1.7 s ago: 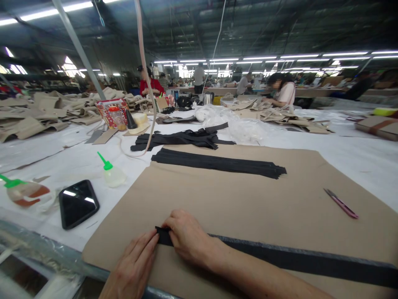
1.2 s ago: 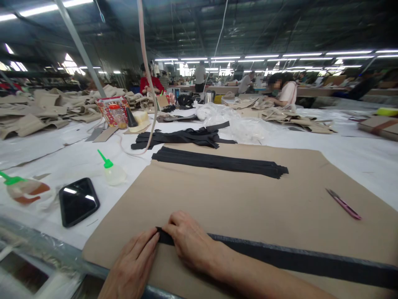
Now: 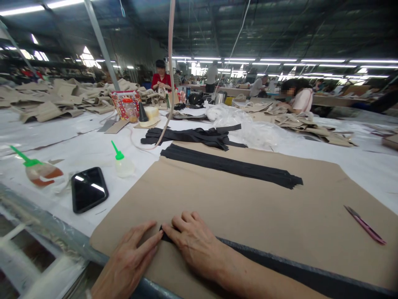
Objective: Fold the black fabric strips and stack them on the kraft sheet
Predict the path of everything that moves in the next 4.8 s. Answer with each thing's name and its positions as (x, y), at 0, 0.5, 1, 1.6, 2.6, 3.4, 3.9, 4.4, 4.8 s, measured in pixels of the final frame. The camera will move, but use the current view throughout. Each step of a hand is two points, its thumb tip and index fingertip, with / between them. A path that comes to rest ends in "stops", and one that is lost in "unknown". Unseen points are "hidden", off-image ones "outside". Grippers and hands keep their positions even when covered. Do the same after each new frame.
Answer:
black fabric strip: (264, 261) (278, 263) (279, 261) (275, 258) (288, 263) (289, 270) (279, 271) (287, 275) (289, 276)
left hand: (153, 247)/(163, 232) (156, 247)/(166, 233) (159, 243)/(172, 227) (157, 242)/(180, 229) (153, 242)/(184, 234) (205, 259)/(234, 249) (206, 255)/(245, 254) unknown
right hand: (176, 239)/(165, 230) (186, 233)/(184, 237) (193, 239)/(193, 241) (203, 246)/(200, 245) (242, 259)/(239, 259) (265, 269)/(262, 268) (291, 277)/(284, 274) (311, 286)/(303, 282) (319, 290)/(312, 286)

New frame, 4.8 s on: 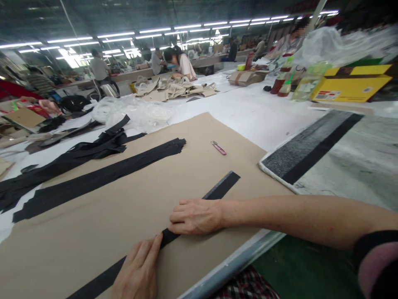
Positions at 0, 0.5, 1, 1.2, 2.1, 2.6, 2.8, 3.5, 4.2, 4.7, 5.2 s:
black fabric strip: (163, 239) (164, 236) (167, 235) (169, 238) (184, 227) (188, 227) (188, 226) (194, 223) (196, 221) (196, 221) (193, 224)
left hand: (149, 259)/(163, 233) (148, 253)/(173, 227) unknown
right hand: (178, 232)/(180, 229) (197, 217)/(197, 216) (209, 211)/(209, 210) (209, 211)/(211, 210) (228, 200)/(227, 200) (231, 191)/(227, 192) (233, 188)/(228, 191) (243, 189)/(237, 188) (252, 183)/(244, 182) (257, 183)/(240, 176) (252, 195)/(235, 185)

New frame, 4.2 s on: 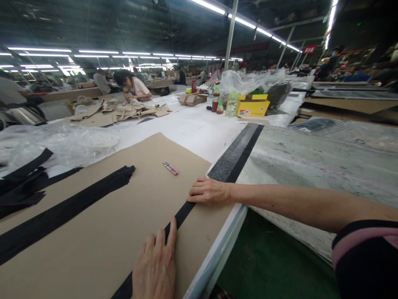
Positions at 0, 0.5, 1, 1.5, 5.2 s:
black fabric strip: (136, 273) (135, 274) (131, 280) (132, 280) hidden
left hand: (159, 248)/(173, 219) (159, 247)/(173, 220) (159, 251)/(171, 222) (155, 256)/(166, 229) unknown
right hand: (196, 201)/(190, 201) (199, 200)/(183, 197) (195, 214)/(180, 209) (204, 195)/(194, 190) (234, 186)/(228, 181)

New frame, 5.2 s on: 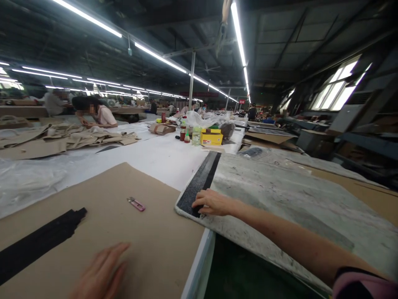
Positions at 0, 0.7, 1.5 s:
black fabric strip: hidden (212, 178) (220, 164)
right hand: (200, 213)/(194, 209) (199, 210)/(197, 210) (253, 150)/(253, 150)

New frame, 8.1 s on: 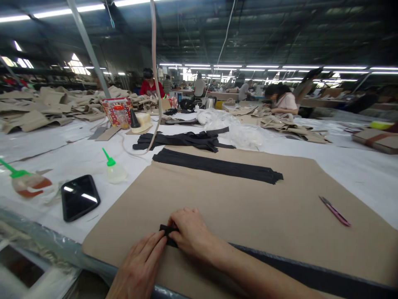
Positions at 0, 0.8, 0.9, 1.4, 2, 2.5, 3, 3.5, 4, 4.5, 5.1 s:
black fabric strip: (264, 259) (262, 259) (261, 259) (258, 258) (257, 257) (254, 256) (261, 259) (266, 259) (264, 258) (269, 259) (278, 266)
left hand: (152, 258)/(166, 239) (160, 258)/(166, 239) (160, 257)/(166, 239) (160, 257)/(165, 238) (157, 257)/(164, 237) (154, 256)/(162, 235) (151, 249)/(162, 236) (153, 243)/(168, 229) (154, 244)/(177, 231) (151, 245)/(183, 234) (161, 247)/(185, 236)
right hand: (173, 233)/(170, 230) (179, 233)/(170, 232) (179, 232)/(169, 232) (179, 237)/(169, 235) (176, 237)/(170, 237) (175, 240)/(162, 228) (183, 234)/(176, 233) (187, 241)/(187, 242) (197, 245)/(194, 244) (213, 251)/(209, 250) (237, 259)/(233, 259)

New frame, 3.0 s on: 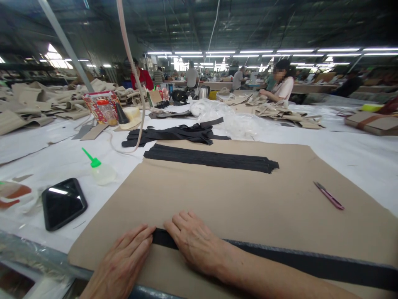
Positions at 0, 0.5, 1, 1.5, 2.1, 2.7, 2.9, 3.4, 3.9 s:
black fabric strip: (258, 253) (263, 252) (262, 252) (267, 252) (276, 258) (280, 258) (285, 259) stops
left hand: (143, 252)/(155, 238) (145, 246)/(161, 230) (146, 247)/(170, 231) (143, 248)/(176, 234) (154, 250)/(179, 236) (158, 262)/(166, 236) (146, 254)/(152, 230) (148, 248)/(152, 228) (203, 265)/(218, 244)
right hand: (176, 234)/(169, 233) (181, 241)/(181, 242) (191, 245)/(189, 244) (209, 250)/(205, 248) (234, 255)/(230, 256) (237, 257)/(228, 253) (238, 256)/(228, 253) (237, 256)/(230, 254) (241, 256)/(239, 258)

